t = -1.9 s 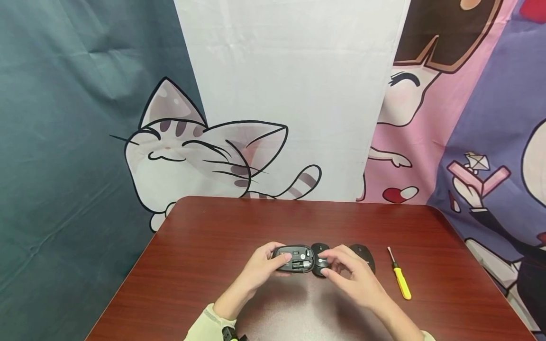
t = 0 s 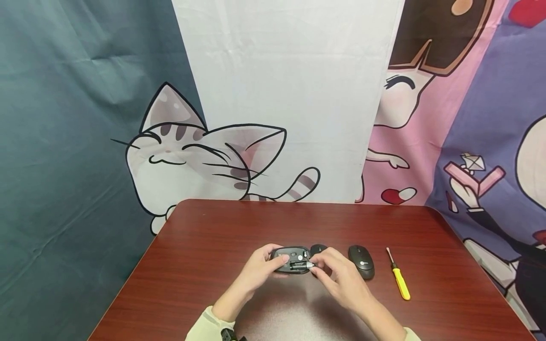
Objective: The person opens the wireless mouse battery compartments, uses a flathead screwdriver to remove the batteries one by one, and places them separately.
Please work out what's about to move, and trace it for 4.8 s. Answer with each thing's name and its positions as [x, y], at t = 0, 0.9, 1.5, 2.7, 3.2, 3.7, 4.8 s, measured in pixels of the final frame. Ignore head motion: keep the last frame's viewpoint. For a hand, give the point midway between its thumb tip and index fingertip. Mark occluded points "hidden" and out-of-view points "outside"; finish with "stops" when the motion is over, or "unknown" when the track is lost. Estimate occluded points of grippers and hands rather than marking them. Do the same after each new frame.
black wireless mouse: [292, 260] [271, 252] [261, 249] [276, 271] [278, 276] [281, 278] [278, 281]
black and silver battery: [302, 265] [307, 250] [300, 243] [291, 251] [291, 254] stops
left hand: [289, 257] [269, 248] [259, 248] [277, 269] [278, 270] [278, 268] [272, 259]
right hand: [311, 270] [314, 252] [307, 245] [297, 252] [297, 255] [299, 258] [312, 246]

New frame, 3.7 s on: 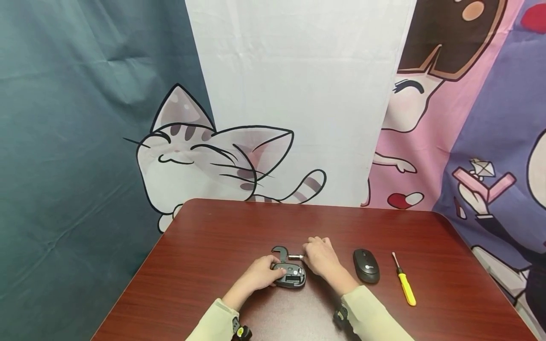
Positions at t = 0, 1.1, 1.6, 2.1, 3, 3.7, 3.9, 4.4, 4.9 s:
black wireless mouse: [289, 276] [288, 275] [276, 269] stops
left hand: [282, 269] [277, 260] [294, 253] [305, 247] [320, 262] [320, 266] [320, 264] [320, 255] [318, 248]
right hand: [304, 260] [317, 247] [324, 244] [329, 247] [329, 263] [328, 266] [328, 263] [328, 255] [326, 254]

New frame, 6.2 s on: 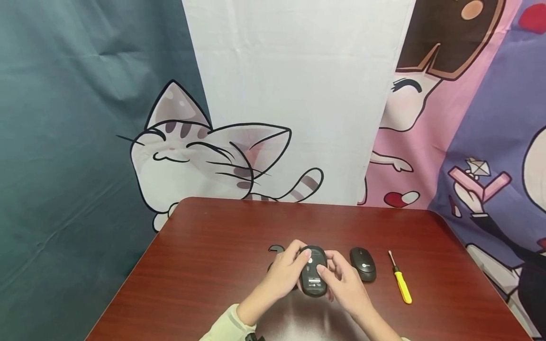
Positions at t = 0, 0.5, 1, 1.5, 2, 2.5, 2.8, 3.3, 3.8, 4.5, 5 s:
black wireless mouse: [313, 270] [316, 271] [318, 272] [319, 275] [317, 278] [315, 281] [313, 281] [311, 285] [312, 291] stops
black curved battery cover: [316, 251] [320, 250] [322, 252] [322, 255] [323, 256] [324, 251] [327, 246] [328, 246] [325, 247] [319, 252] [317, 251]
blue battery: hidden hidden hidden hidden hidden [322, 277] [321, 275] [319, 281] [320, 286] stops
left hand: [311, 254] [315, 255] [318, 267] [319, 271] [318, 272] [314, 275] [312, 275] [310, 280] [313, 285] stops
right hand: [317, 264] [319, 261] [323, 257] [327, 258] [328, 262] [328, 259] [331, 253] [330, 248] [328, 251] [322, 255] [323, 256]

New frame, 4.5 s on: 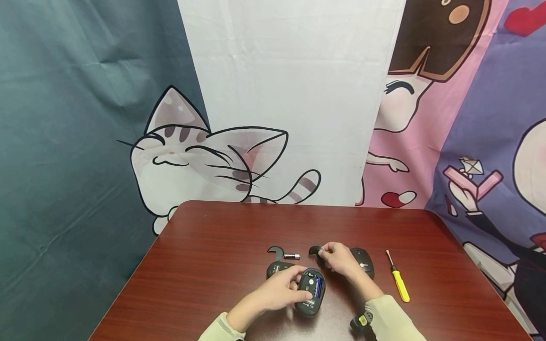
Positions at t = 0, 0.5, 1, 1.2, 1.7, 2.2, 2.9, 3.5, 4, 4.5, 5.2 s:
black wireless mouse: [311, 292] [310, 291] [310, 292] [310, 293] [310, 294] [308, 290] [303, 281] [302, 279] [301, 278] [304, 276] [303, 273]
blue battery: [318, 287] [319, 287] [318, 288] [318, 288] [318, 289] [315, 286] [311, 278] stops
left hand: [311, 286] [310, 286] [310, 287] [310, 288] [311, 289] [308, 285] [302, 275] [302, 277] [301, 276] [303, 275] [301, 271]
right hand: [320, 255] [321, 257] [322, 258] [321, 257] [321, 258] [327, 257] [357, 260] [390, 270] [399, 278] [398, 288] [406, 282]

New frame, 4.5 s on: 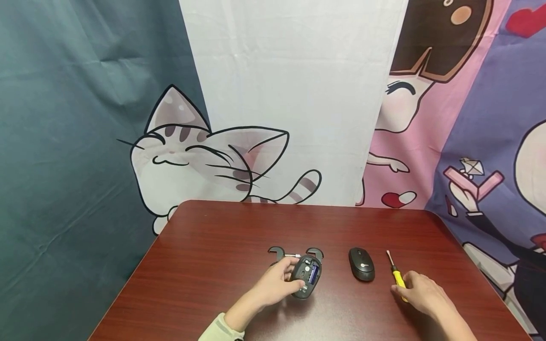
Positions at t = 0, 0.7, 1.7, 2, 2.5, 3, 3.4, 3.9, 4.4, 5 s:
black wireless mouse: [305, 277] [304, 273] [303, 264] [306, 265] [310, 263] [313, 263] stops
yellow-handled screwdriver: [398, 277] [402, 271] [402, 251] [398, 251] [383, 253] [371, 263] [364, 266] [357, 271] [360, 266] [362, 265]
blue battery: [313, 274] [312, 276] [311, 270] [314, 270] [317, 269] [321, 268] stops
left hand: [304, 275] [302, 271] [301, 261] [305, 262] [307, 260] [309, 259] stops
right hand: [398, 288] [406, 282] [411, 250] [407, 251] [394, 253] [379, 261] [371, 265] [358, 271] [365, 268] [362, 267]

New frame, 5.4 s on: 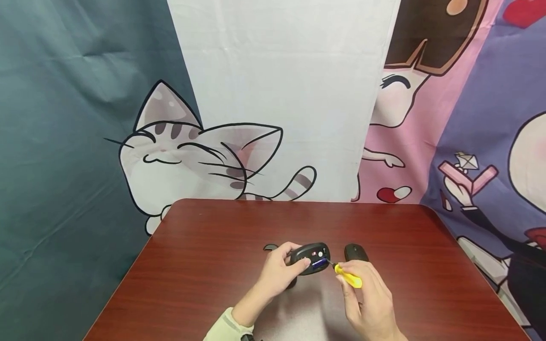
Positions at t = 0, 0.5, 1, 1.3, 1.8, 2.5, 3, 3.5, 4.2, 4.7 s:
yellow-handled screwdriver: [343, 272] [347, 265] [347, 269] [346, 268] [343, 271] [343, 270] [348, 265] [341, 272] [350, 263] [366, 252]
right hand: [341, 275] [350, 267] [350, 269] [349, 270] [346, 274] [345, 272] [351, 265] [341, 277] [355, 263] [377, 252]

